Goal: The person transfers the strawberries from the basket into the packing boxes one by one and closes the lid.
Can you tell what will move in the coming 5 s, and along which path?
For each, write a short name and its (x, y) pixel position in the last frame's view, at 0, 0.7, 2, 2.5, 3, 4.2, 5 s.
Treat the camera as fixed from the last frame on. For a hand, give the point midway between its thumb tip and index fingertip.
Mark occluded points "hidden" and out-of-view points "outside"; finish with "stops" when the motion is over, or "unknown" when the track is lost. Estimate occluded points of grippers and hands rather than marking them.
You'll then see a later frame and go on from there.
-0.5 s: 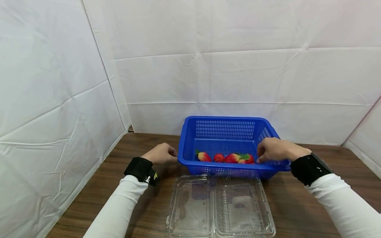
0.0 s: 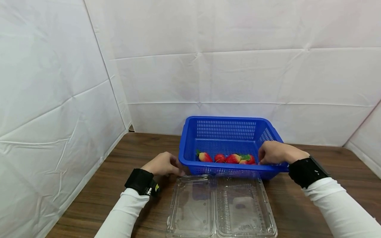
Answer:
right hand: (258, 162) (259, 163) (258, 165) (258, 162) (257, 159) (258, 153) (253, 154)

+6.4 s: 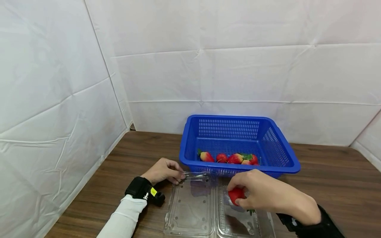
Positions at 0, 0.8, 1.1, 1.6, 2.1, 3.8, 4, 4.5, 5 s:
red strawberry: (237, 195) (231, 214) (230, 218) (229, 221) (229, 223) (229, 226) stops
right hand: (232, 195) (228, 215) (226, 218) (226, 220) (225, 223) (230, 176) (236, 167) (244, 155) (250, 153)

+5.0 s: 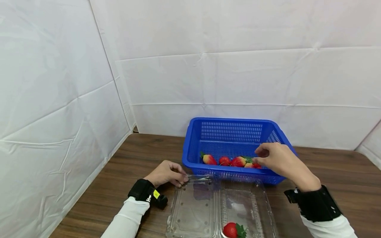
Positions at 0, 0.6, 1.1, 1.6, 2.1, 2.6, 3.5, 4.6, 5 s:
right hand: (253, 156) (256, 161) (255, 163) (256, 165) (256, 168) (256, 168) (256, 167) (258, 163) (258, 161)

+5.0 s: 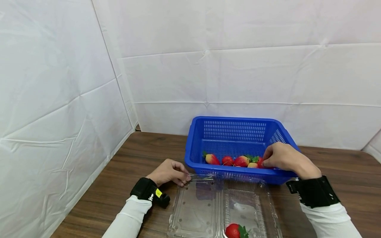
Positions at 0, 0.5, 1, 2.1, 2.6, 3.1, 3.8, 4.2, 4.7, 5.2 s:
red strawberry: (263, 163) (263, 161) (261, 157) (257, 163) (255, 177) (248, 189) (237, 204) (233, 209) (231, 212) (230, 214)
right hand: (261, 161) (260, 158) (258, 153) (252, 162) (250, 176) (243, 190) (236, 205) (236, 206) (234, 206) (233, 209)

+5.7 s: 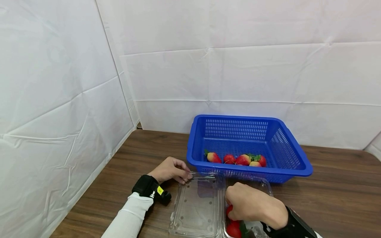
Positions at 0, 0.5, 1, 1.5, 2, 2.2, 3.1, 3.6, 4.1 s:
right hand: (234, 208) (234, 206) (232, 201) (226, 187) (232, 170) (237, 162) (250, 153) (253, 155) (253, 160)

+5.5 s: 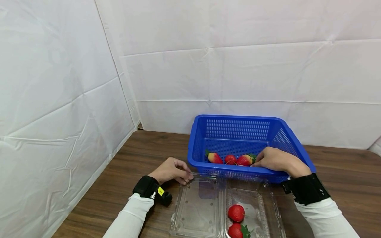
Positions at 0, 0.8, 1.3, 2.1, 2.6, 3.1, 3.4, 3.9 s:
yellow-topped strawberry: (255, 165) hidden hidden (257, 159) (256, 158) (255, 158) (254, 160) (250, 166)
right hand: (252, 166) (254, 166) (252, 164) (252, 158) (251, 156) (249, 156) (247, 158) (243, 166)

